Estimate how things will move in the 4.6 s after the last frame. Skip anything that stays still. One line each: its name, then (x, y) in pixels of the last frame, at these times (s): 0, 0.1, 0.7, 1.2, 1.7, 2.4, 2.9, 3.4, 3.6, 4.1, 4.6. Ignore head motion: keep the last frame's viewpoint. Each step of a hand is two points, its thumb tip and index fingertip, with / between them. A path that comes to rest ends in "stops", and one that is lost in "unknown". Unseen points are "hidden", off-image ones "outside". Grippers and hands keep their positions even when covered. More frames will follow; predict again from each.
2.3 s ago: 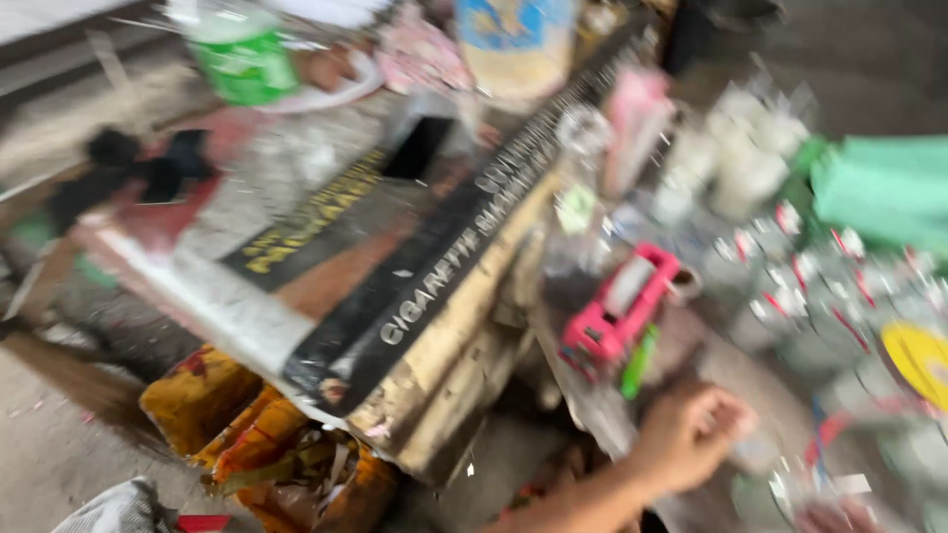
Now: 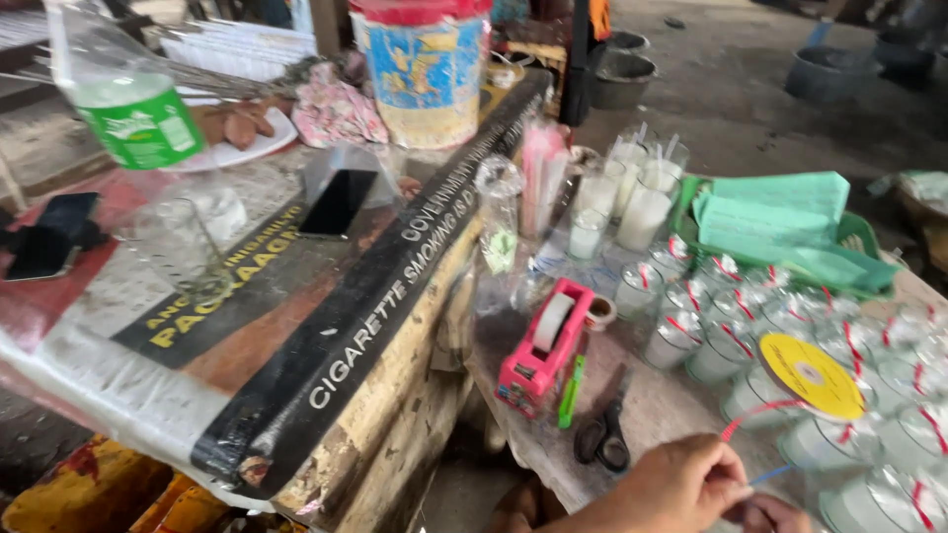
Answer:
black-handled scissors: (609, 425) (609, 425) (609, 425) (609, 425) (609, 425) (609, 425) (626, 418) (628, 424) (629, 447) (678, 461) (623, 427)
thin blue string: (770, 475) (752, 492) (737, 483) (747, 519) (732, 528) outside (745, 511) (660, 455) (665, 445) (738, 450) hidden
left hand: (743, 495)/(732, 474) (741, 496)/(733, 483) (738, 487)/(725, 490) (731, 504)/(714, 489) (704, 469)/(682, 462) (646, 384)/(629, 368) (616, 435)/(618, 403) (619, 470)/(633, 437) (613, 519)/(609, 470) (630, 464)/(661, 436) (581, 435)/(587, 436)

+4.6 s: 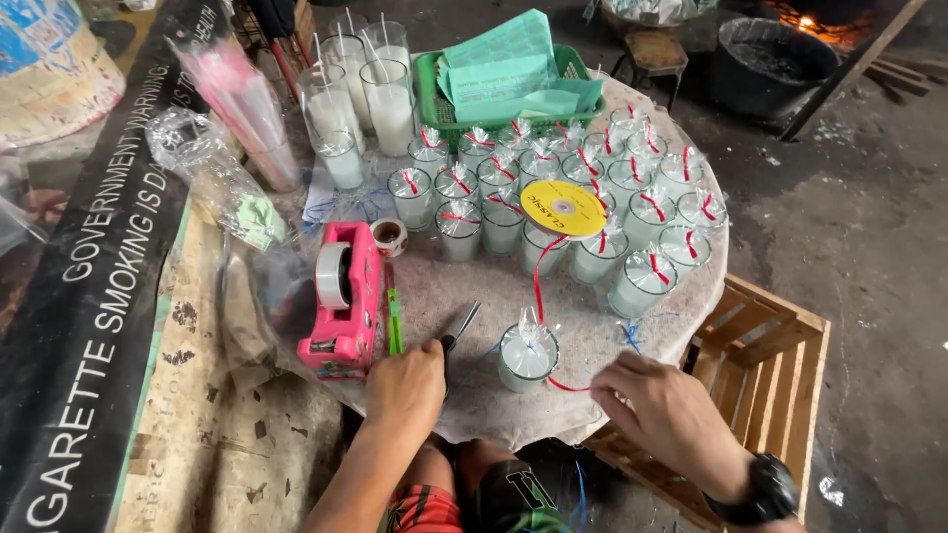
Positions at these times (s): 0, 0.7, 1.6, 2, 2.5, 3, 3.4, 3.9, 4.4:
black-handled scissors: (449, 339) (442, 359) stops
yellow spool of red ribbon: (563, 209) (563, 209) (559, 237) (551, 315) stops
left hand: (421, 366)/(427, 362) (594, 303)/(590, 239) (495, 335)/(496, 330) (532, 381)/(524, 367) (530, 377)/(531, 388) (535, 332)/(516, 322) (525, 361)/(519, 368) (522, 346)/(519, 355) (508, 373)/(489, 381)
right hand: (596, 392)/(600, 393) (565, 296)/(563, 272) (558, 333)/(553, 335) (560, 368)/(561, 371) (539, 352)/(518, 311) (550, 352)/(544, 347) (553, 349)/(547, 343) (552, 357)/(547, 354) (545, 351)/(544, 355)

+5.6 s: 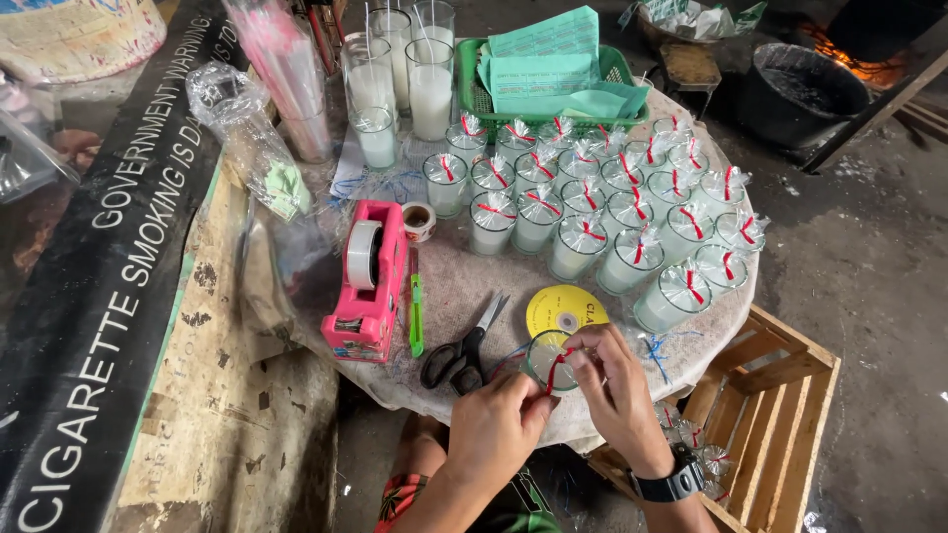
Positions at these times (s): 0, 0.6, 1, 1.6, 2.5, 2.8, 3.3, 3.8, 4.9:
black-handled scissors: (467, 349) (467, 349) (467, 349) (480, 326) (568, 439) (579, 415) (498, 377) (528, 342) (474, 343)
small plastic-wrapped glass candle: (550, 364) (540, 368) (543, 367) (564, 363) (564, 363) (564, 363) (559, 363) (567, 376) (563, 291)
left hand: (548, 400)/(530, 404) (562, 431)/(543, 435) (579, 439)/(565, 445) (466, 366)/(465, 322) (576, 507)/(548, 470) (587, 477)/(559, 447) (455, 420)/(489, 346) (493, 346)/(506, 324) (471, 383)/(455, 340)
right hand: (577, 354)/(565, 354) (559, 345)/(568, 351) (554, 336)/(566, 346) (569, 388)/(607, 322) (613, 374)/(596, 387) (613, 374)/(595, 391) (573, 345)/(556, 315) (577, 335)/(583, 334) (560, 299)/(578, 242)

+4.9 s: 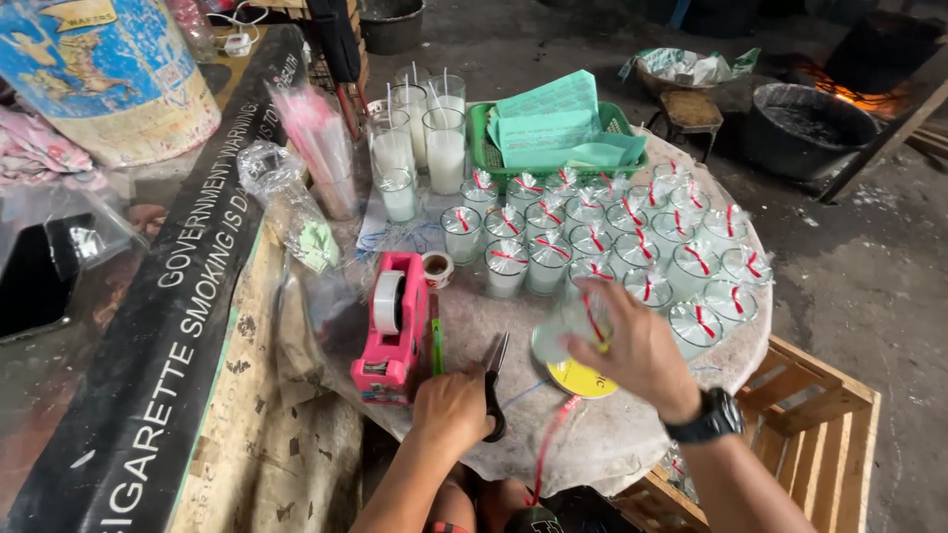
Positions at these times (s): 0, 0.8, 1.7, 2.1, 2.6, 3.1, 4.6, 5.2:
black-handled scissors: (490, 382) (489, 370) (474, 358) (491, 354) (510, 386) stops
small plastic-wrapped glass candle: (570, 329) hidden hidden (542, 304) stops
small plastic-wrapped glass candle: (397, 195) (389, 186) (502, 327) (558, 332) (582, 332) (562, 399) (572, 417) (570, 420)
left hand: (489, 422)/(472, 381) (489, 383)/(484, 387) (505, 395)/(475, 352) (499, 394)/(480, 356) (579, 397)/(588, 384) (454, 394)/(470, 416) (499, 408)/(513, 413) (571, 462)/(587, 475)
right hand: (567, 337)/(580, 283) (406, 201)/(395, 173) (531, 340)/(541, 321) (593, 345)/(604, 331) (626, 351)/(634, 332) (579, 423)/(590, 406) (600, 350)/(605, 347) (583, 398)/(593, 404)

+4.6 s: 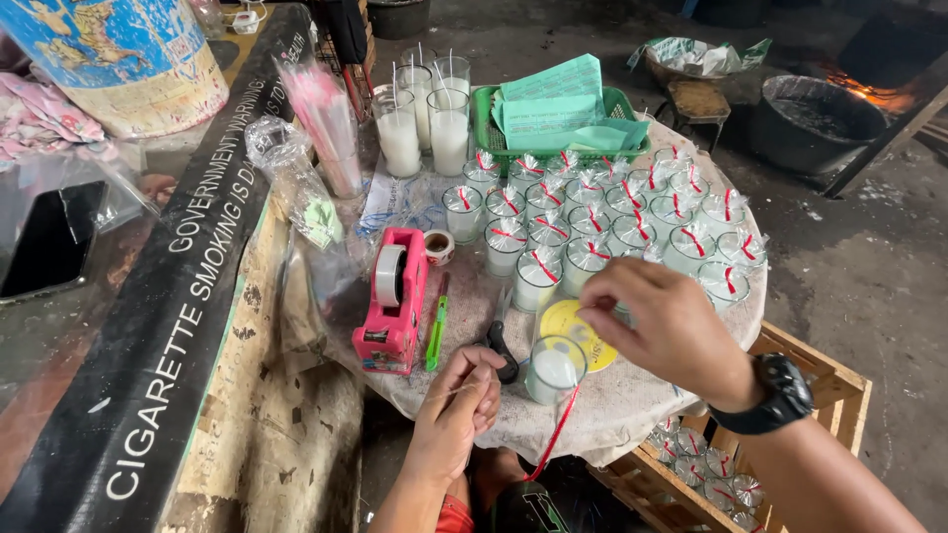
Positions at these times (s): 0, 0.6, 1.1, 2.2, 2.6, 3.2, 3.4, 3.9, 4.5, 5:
left hand: (488, 367)/(502, 372) (553, 413)/(568, 427) (548, 360)/(547, 345) (549, 382)/(539, 328) (554, 399)/(548, 327) (544, 359)/(538, 361) (539, 359)/(544, 361) (557, 365)/(545, 358) (561, 374)/(559, 364) (559, 370)/(556, 371)
right hand: (584, 309)/(588, 306) (565, 351)/(574, 358) (593, 336)/(593, 337) (550, 413)/(584, 328) (568, 400)/(572, 305) (566, 375)/(556, 326) (556, 393)/(554, 324) (567, 350)/(562, 354) (574, 353)/(569, 353) (582, 369)/(573, 361)

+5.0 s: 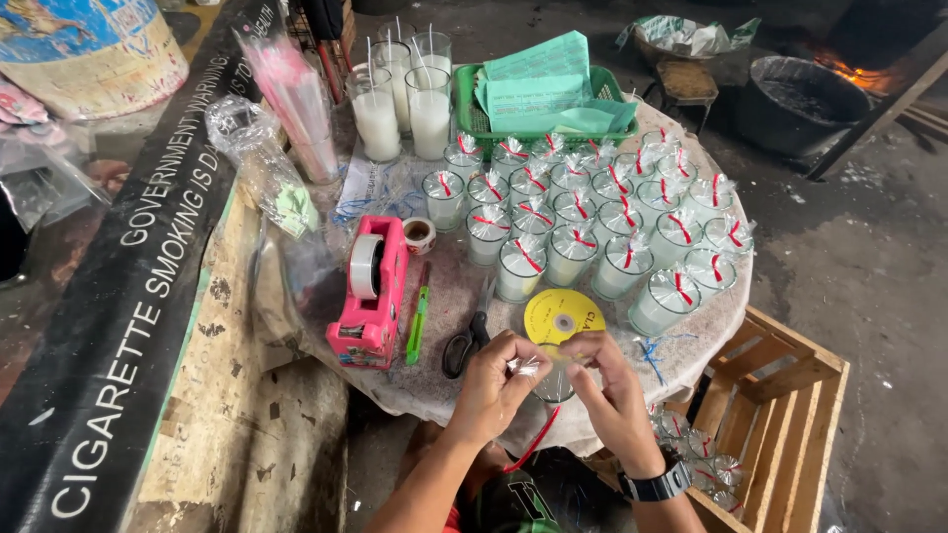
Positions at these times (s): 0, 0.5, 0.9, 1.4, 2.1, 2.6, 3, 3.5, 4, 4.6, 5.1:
left hand: (547, 365)/(543, 366) (548, 359)/(545, 362) (554, 363)/(546, 358) (556, 365)/(552, 366) (556, 360)/(552, 361) (556, 366)/(553, 364) (551, 357)/(543, 365) (547, 360)/(543, 364) (544, 364)/(541, 347) (546, 360)/(547, 356) (487, 331)/(492, 318)

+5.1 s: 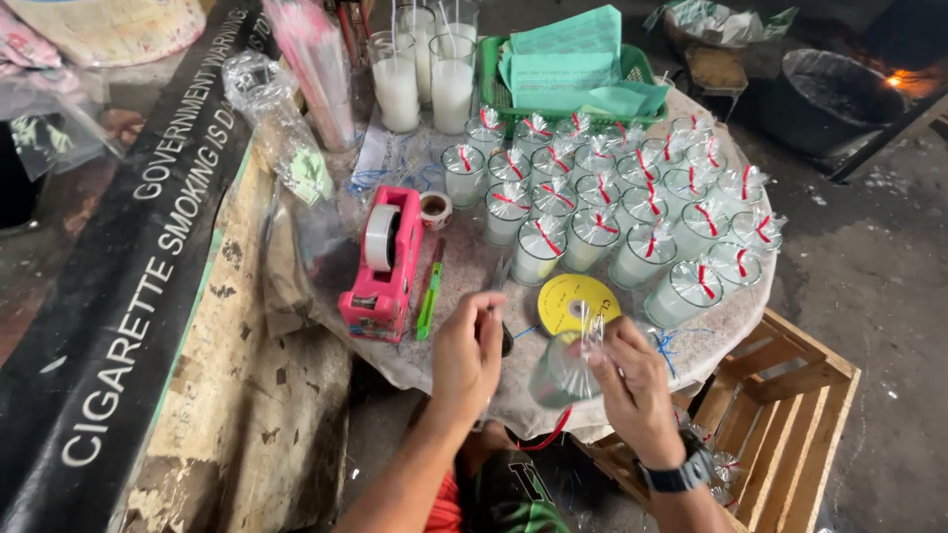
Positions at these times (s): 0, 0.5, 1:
small plastic-wrapped glass candle: (564, 372) (543, 427) (579, 394)
left hand: (496, 313)/(502, 299) (529, 310)/(526, 308) (468, 317)/(454, 327)
right hand: (595, 355)/(574, 350) (546, 413)/(542, 416) (589, 387)/(570, 372)

